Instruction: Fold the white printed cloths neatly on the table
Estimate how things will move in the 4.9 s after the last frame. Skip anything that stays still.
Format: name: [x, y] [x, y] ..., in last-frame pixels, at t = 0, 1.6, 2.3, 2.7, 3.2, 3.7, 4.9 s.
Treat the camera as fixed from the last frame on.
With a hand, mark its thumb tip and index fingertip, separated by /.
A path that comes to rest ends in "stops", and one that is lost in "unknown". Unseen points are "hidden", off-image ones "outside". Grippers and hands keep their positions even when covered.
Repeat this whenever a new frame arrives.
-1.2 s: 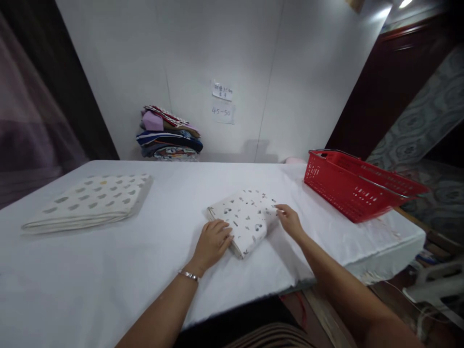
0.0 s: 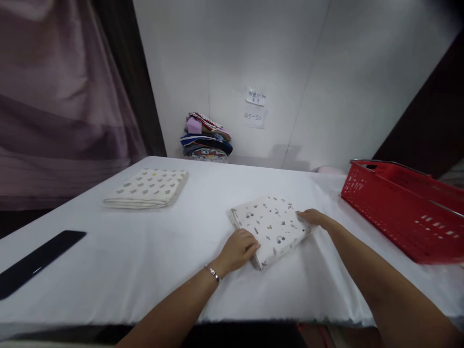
white cloth with small mixed prints: [271, 227] [270, 228] [282, 232] [278, 229] [278, 226] [276, 230] [282, 232]
left hand: [258, 244]/[259, 249] [241, 210]/[238, 206] [258, 239]/[249, 246] stops
right hand: [296, 212]/[300, 217] [297, 212]/[299, 213] [294, 201]/[299, 196] [267, 233]/[268, 221] [254, 214]/[256, 205] [260, 202]/[263, 197] [300, 239]/[308, 223]

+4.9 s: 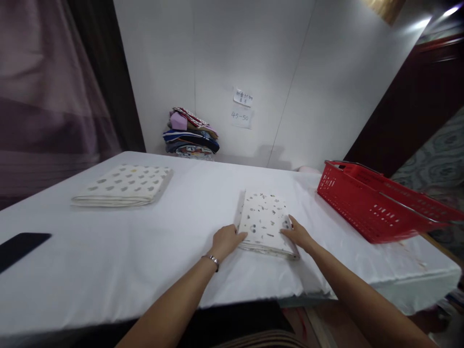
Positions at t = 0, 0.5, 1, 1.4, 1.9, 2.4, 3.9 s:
left hand: [245, 233]/[237, 238] [262, 245]/[251, 248] [260, 245]/[250, 247] [249, 226]/[249, 232] [256, 224]/[251, 230] [252, 227]/[251, 231] [255, 232]/[249, 230]
right hand: [282, 230]/[290, 216] [293, 229]/[298, 220] [257, 216]/[253, 211] [261, 217]/[256, 215] [281, 224]/[278, 220] [278, 226]/[275, 224] [241, 206]/[242, 198]

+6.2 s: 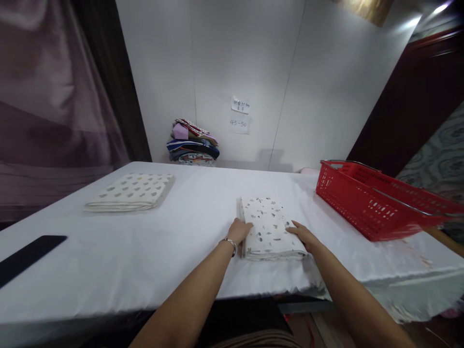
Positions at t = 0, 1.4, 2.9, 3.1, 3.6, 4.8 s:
white cloth with small mixed prints: [270, 227] [238, 220] [258, 217] [255, 217] [253, 218] [259, 219]
left hand: [252, 224]/[243, 223] [221, 212]/[219, 221] [234, 217]/[235, 211] [234, 217]/[235, 211] [234, 216]/[234, 210] [227, 223]/[236, 212]

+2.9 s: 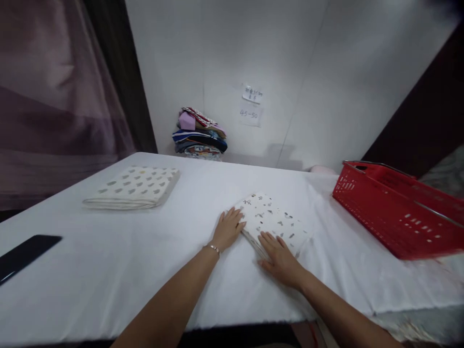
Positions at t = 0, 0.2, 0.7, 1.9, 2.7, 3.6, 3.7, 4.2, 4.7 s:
white cloth with small mixed prints: [271, 224] [268, 224] [266, 224] [273, 227] [268, 220] [268, 234] [251, 253] [245, 244] [244, 229]
left hand: [244, 223]/[245, 215] [244, 222]/[244, 214] [244, 221]/[244, 213] [236, 229]/[246, 216] [250, 241]/[255, 219] [234, 190]/[245, 175] [230, 191]/[243, 179] [232, 197]/[233, 194] [229, 198]/[229, 194]
right hand: [261, 261]/[257, 236] [266, 266]/[262, 240] [300, 237]/[298, 224] [281, 269]/[270, 249] [295, 248]/[275, 224] [327, 219]/[319, 194] [310, 221]/[301, 202] [280, 214]/[276, 205] [269, 206]/[270, 198]

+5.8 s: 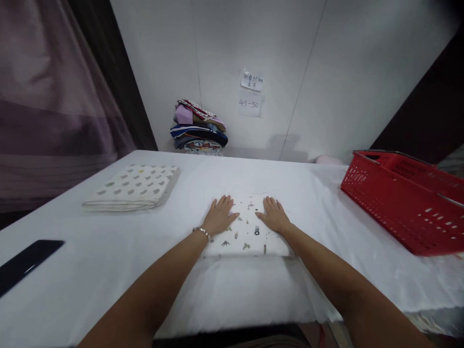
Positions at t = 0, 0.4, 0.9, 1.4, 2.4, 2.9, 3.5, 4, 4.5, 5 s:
left hand: [237, 214]/[235, 201] [240, 230]/[234, 212] [214, 232]/[209, 224] [209, 244]/[201, 235] [212, 240]/[205, 238] [233, 226]/[225, 213] [236, 223]/[227, 212] [241, 212]/[235, 201] unknown
right hand: [257, 213]/[264, 200] [256, 227]/[261, 212] [257, 238]/[260, 223] [266, 240]/[268, 227] [260, 247]/[263, 230] [261, 246]/[262, 230] [241, 214]/[245, 202] [247, 212]/[250, 199] [262, 206]/[267, 196] [265, 210]/[271, 199]

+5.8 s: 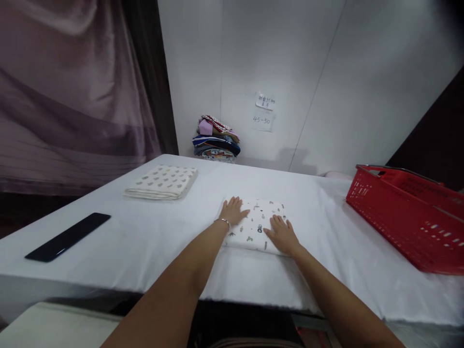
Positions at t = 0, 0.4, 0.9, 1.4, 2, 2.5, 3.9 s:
white cloth with small mixed prints: [255, 224] [251, 224] [252, 224] [252, 224] [250, 231] [256, 231] [252, 233]
left hand: [248, 208]/[242, 200] [238, 221]/[235, 211] [224, 226]/[224, 219] [220, 227]/[213, 220] [225, 244]/[217, 235] [241, 221]/[235, 207] [246, 217]/[239, 204]
right hand: [266, 230]/[270, 220] [265, 230]/[270, 220] [280, 243]/[281, 230] [286, 239]/[291, 230] [279, 239]/[280, 224] [262, 248]/[261, 235] [261, 210]/[265, 202]

